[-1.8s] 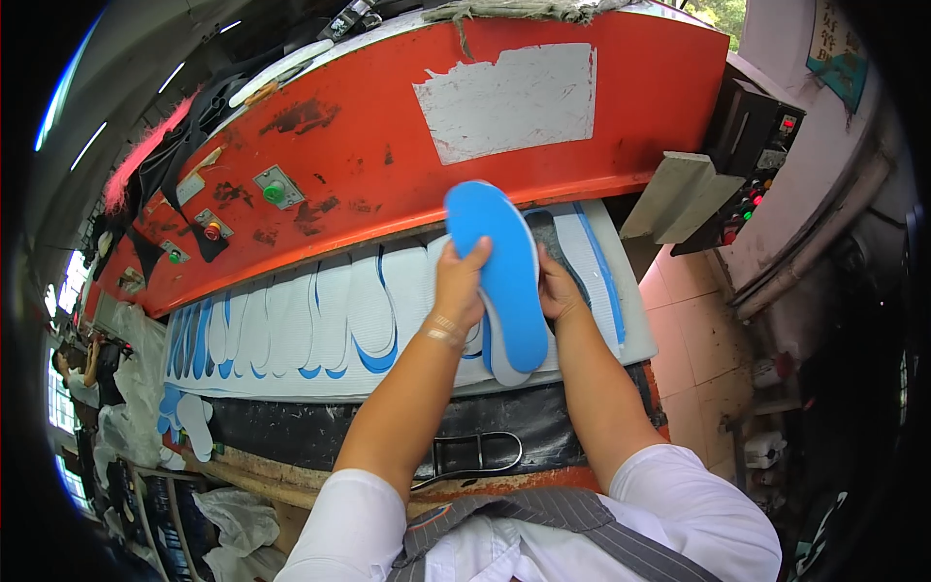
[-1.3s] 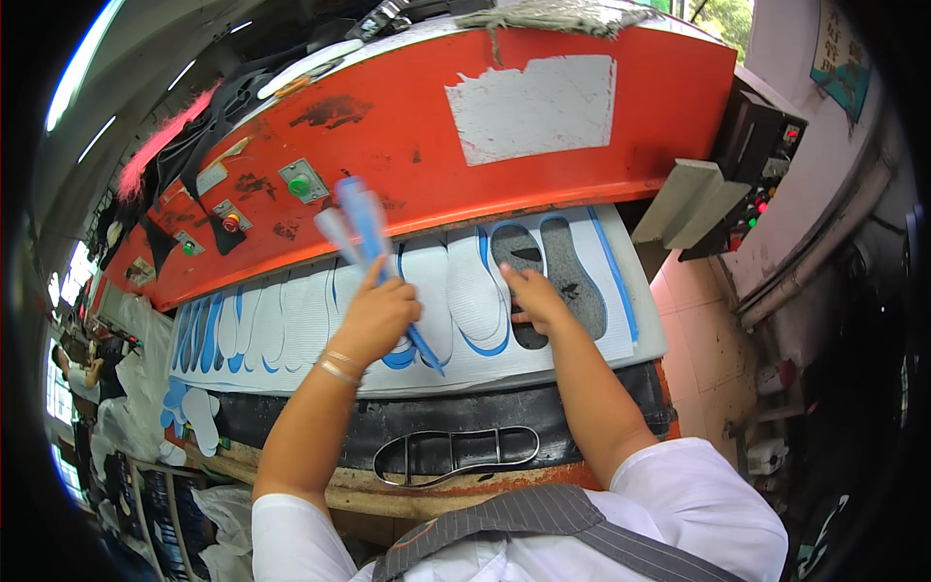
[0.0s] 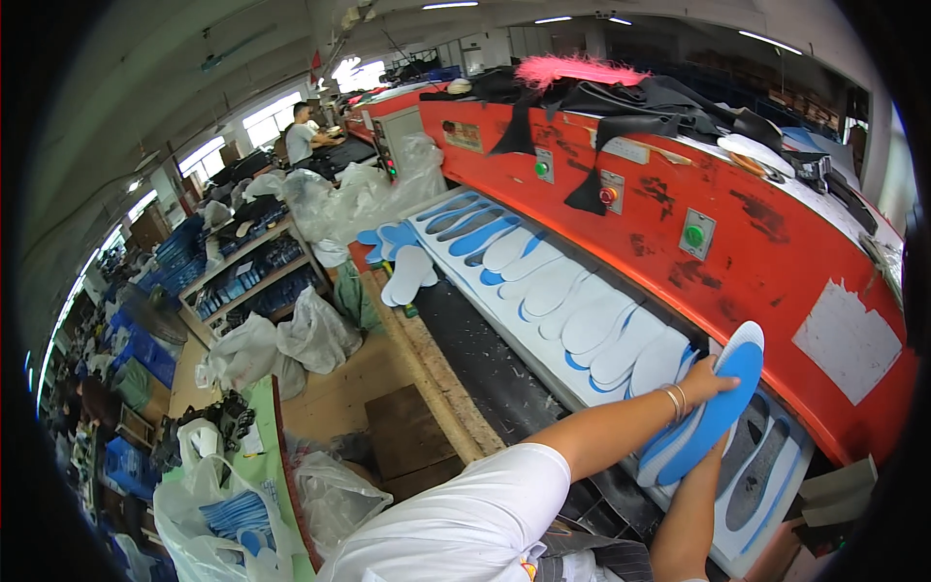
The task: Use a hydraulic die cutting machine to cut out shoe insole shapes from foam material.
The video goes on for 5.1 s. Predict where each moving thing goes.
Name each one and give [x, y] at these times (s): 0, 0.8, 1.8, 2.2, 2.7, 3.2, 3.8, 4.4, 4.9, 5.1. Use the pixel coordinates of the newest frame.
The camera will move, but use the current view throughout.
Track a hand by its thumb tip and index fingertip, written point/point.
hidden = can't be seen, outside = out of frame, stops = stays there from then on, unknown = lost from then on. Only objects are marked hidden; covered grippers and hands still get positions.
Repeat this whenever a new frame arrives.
stack of blue and white foam insoles: [708, 407] [556, 289] [555, 227] [626, 336] [507, 212] [545, 239] [498, 244] [565, 277] [421, 194] [433, 288]
left hand: [736, 379]/[730, 360] [555, 312]/[573, 309] [551, 228]/[567, 211] [640, 306]/[647, 288] [490, 227]/[503, 194] [528, 254]/[550, 262] [484, 251]/[504, 233] [557, 242]/[576, 239] [399, 205]/[423, 198] [417, 296]/[453, 277]
right hand: [706, 407]/[699, 386] [677, 338]/[665, 353] [626, 302]/[631, 307] [653, 323]/[643, 313] [635, 301]/[652, 316] [614, 273]/[595, 279] [586, 260]/[594, 280] [602, 275]/[593, 265] [558, 259]/[585, 274] [543, 263]/[574, 278]

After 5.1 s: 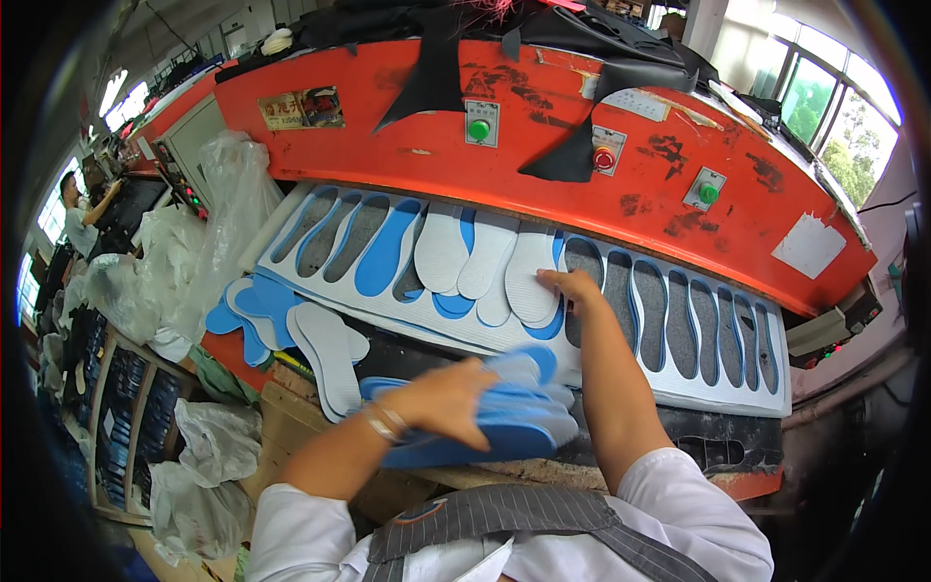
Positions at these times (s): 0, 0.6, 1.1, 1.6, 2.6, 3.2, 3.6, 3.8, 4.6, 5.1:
stack of blue and white foam insoles: [480, 415] [479, 442] [528, 421] outside outside outside outside outside outside hidden
left hand: [475, 443]/[489, 379] [509, 467]/[504, 419] [564, 465]/[551, 415] outside/[412, 577] outside outside outside outside outside outside
right hand: [537, 273]/[564, 269] [545, 308]/[551, 290] [593, 394]/[574, 389] [392, 562]/[387, 551] outside outside outside outside outside [294, 430]/[294, 405]

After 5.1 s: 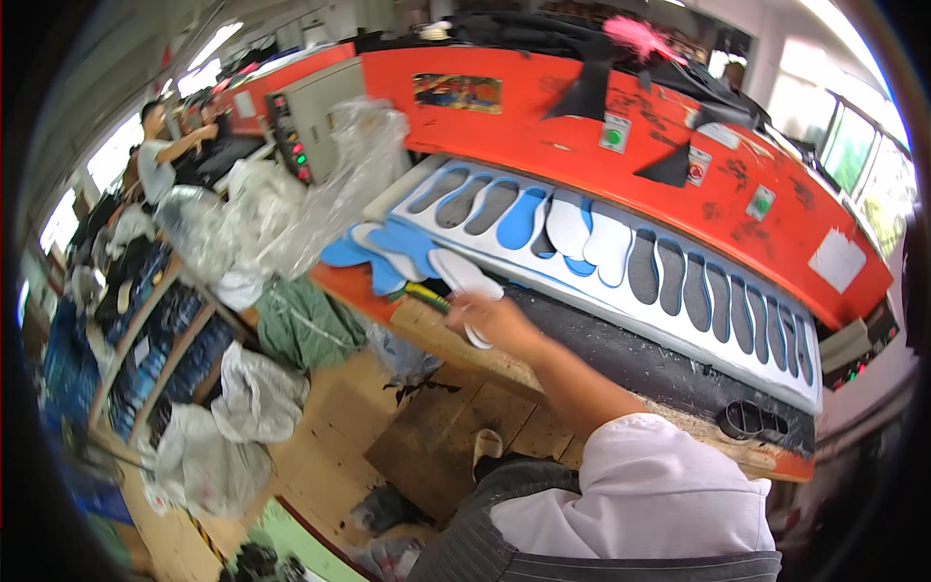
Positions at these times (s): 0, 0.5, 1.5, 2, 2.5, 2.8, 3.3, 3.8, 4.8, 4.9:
stack of white and blue foam insoles: hidden [614, 226] [617, 207] [531, 162] [544, 175] [487, 141] [485, 156] [495, 171] [409, 232] [402, 229]
left hand: outside [508, 209]/[504, 199] [621, 205]/[623, 210] [521, 158]/[527, 164] [542, 196]/[563, 194] [491, 159]/[498, 150] [492, 171]/[491, 172] [489, 182]/[497, 183] [374, 228]/[349, 234] [371, 228]/[360, 239]
right hand: [454, 318]/[452, 300] [628, 212]/[622, 231] [664, 222]/[637, 218] [596, 200]/[604, 230] [613, 210]/[598, 219] [586, 197]/[610, 196] [535, 177]/[536, 180] [556, 182]/[543, 188] [466, 216]/[474, 190] [432, 222]/[452, 218]

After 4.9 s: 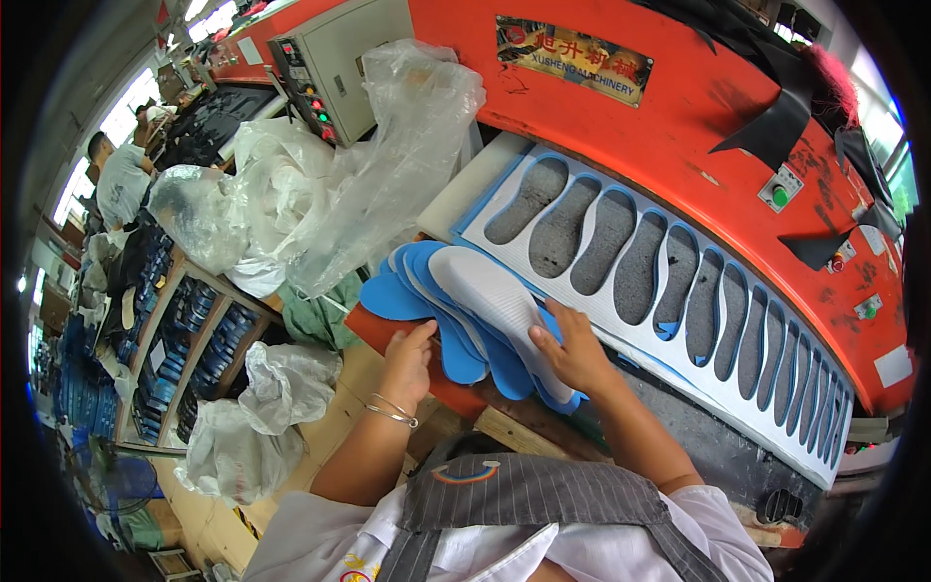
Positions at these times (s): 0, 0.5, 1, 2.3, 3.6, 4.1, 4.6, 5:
stack of white and blue foam insoles: [480, 320] [479, 318] [466, 311] [539, 290] outside outside outside outside
left hand: [433, 320]/[411, 313] [478, 275]/[474, 283] [458, 272]/[441, 279] [553, 375]/[533, 299] outside outside outside outside
right hand: [533, 333]/[551, 303] [501, 322]/[547, 328] [470, 300]/[498, 286] [582, 403]/[534, 316] outside outside outside outside

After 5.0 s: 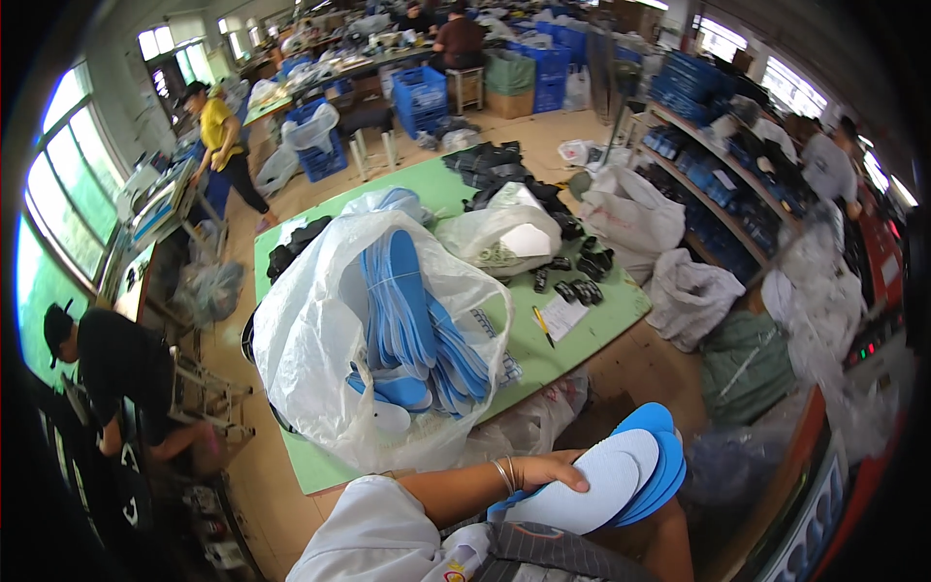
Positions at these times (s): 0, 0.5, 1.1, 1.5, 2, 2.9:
stack of white and blue foam insoles: [599, 480] [578, 536] [517, 441] [386, 384] [346, 309] hidden
left hand: [585, 487]/[614, 467] [545, 549]/[594, 502] [506, 453]/[497, 424] [371, 347]/[392, 355] [341, 287]/[305, 276] [772, 498]/[778, 490]
right hand: [634, 436]/[626, 437] [606, 508]/[594, 500] [553, 503]/[515, 450] [471, 476]/[476, 432] [518, 465]/[529, 442] unknown

